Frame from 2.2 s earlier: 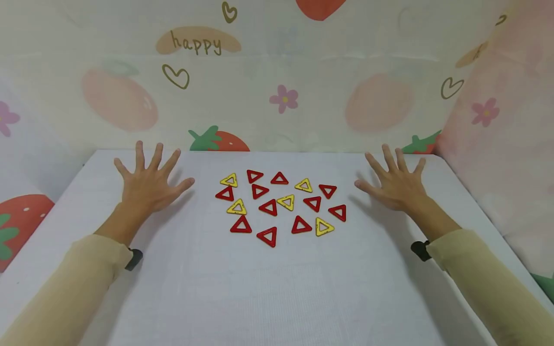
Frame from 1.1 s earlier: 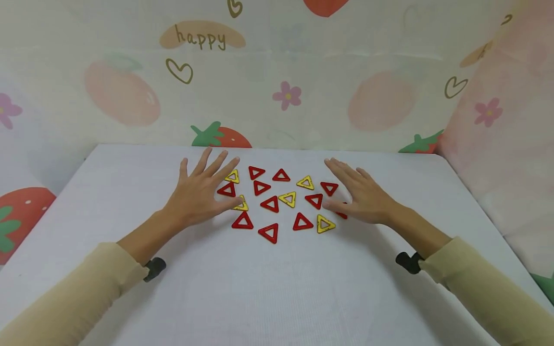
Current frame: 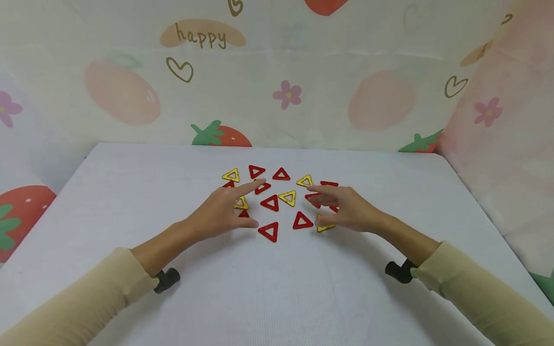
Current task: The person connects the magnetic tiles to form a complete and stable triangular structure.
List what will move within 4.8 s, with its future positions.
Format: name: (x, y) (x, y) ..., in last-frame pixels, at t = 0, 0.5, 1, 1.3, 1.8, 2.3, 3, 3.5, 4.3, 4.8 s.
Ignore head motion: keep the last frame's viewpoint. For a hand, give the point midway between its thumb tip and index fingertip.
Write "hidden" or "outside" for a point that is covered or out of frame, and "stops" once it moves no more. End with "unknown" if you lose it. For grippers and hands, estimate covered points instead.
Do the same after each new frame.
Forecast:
red triangular magnetic tile: (302, 222) (302, 222) (301, 222) (300, 222) (298, 224) (295, 228) (292, 232) stops
left hand: (260, 201) (265, 213) (269, 218) (269, 219) (271, 219) (271, 220) (274, 222) (274, 222) (274, 220) (276, 217)
right hand: (305, 204) (301, 210) (297, 211) (295, 211) (293, 213) (290, 216) (288, 221) (287, 225) stops

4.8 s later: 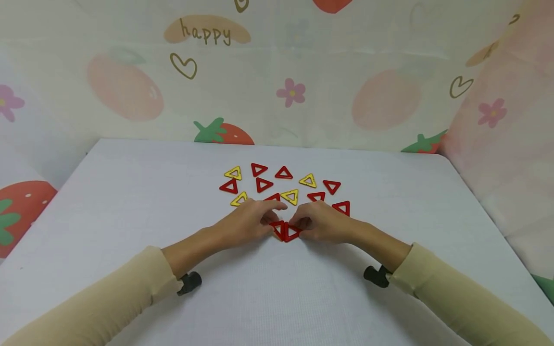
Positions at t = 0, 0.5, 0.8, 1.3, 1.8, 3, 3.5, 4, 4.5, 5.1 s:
yellow triangular magnetic tile: (324, 219) (324, 219) (324, 219) (324, 219) (324, 219) (317, 222) (311, 223) (307, 223) stops
right hand: (289, 227) (289, 227) (289, 227) (289, 227) (313, 212) (311, 217) (305, 217) (300, 217) stops

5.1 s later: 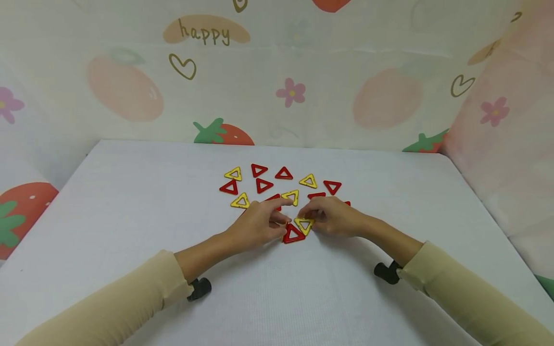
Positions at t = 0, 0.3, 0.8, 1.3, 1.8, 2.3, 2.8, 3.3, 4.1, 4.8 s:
right hand: (299, 218) (300, 219) (297, 223) (297, 225) (297, 225) (298, 221) (298, 217) (296, 220) (294, 226) (291, 226)

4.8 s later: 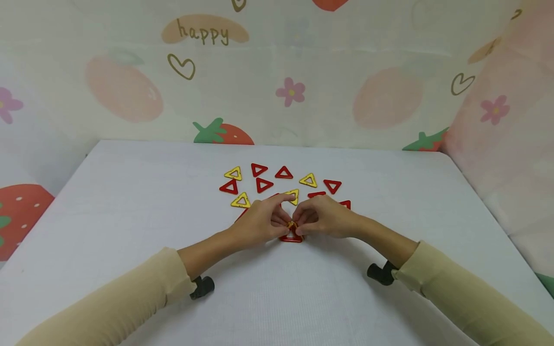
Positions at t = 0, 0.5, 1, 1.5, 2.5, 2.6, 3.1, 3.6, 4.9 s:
left hand: (289, 211) (288, 213) (287, 213) (287, 211) (287, 210) (287, 210) (286, 211) (287, 213) (248, 210)

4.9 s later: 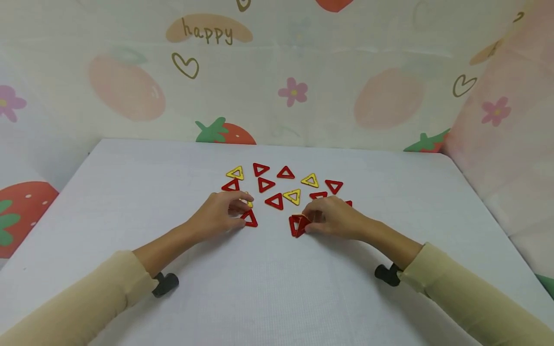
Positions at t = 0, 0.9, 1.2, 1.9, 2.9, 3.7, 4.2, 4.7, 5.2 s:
red triangular magnetic tile with yellow back: (249, 219) (264, 225) (269, 227) (278, 229) (280, 228) (282, 228) (284, 227) (287, 227) (289, 228)
left hand: (250, 209) (264, 214) (268, 216) (276, 217) (277, 217) (278, 214) (281, 212) (287, 211) (291, 208)

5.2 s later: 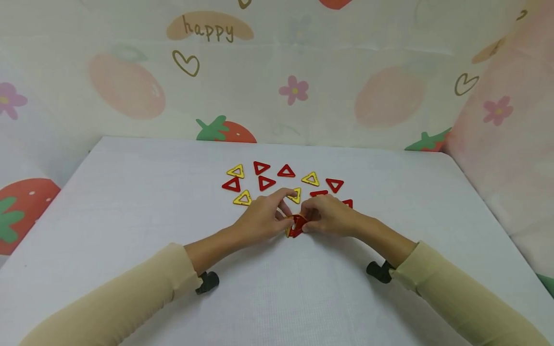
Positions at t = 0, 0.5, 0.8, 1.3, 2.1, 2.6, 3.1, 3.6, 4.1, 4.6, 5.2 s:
red triangular magnetic tile: (297, 225) (296, 225) (296, 225) (295, 225) (291, 240) (289, 245) stops
red triangular magnetic tile: (298, 227) (297, 227) (297, 227) (296, 227) (292, 242) (291, 247) stops
yellow triangular magnetic tile: (299, 222) (299, 222) (299, 222) (297, 223) (294, 237) (292, 242) stops
red triangular magnetic tile with yellow back: (289, 226) (290, 225) (289, 224) (288, 224) (284, 238) (283, 243) stops
left hand: (291, 206) (290, 210) (289, 212) (288, 212) (285, 227) (284, 231) (284, 233) (276, 212) (267, 187) (270, 185) (275, 190)
right hand: (296, 223) (296, 223) (296, 222) (295, 223) (291, 238) (291, 243) (291, 243) (293, 237) (297, 206) (295, 191) (293, 190)

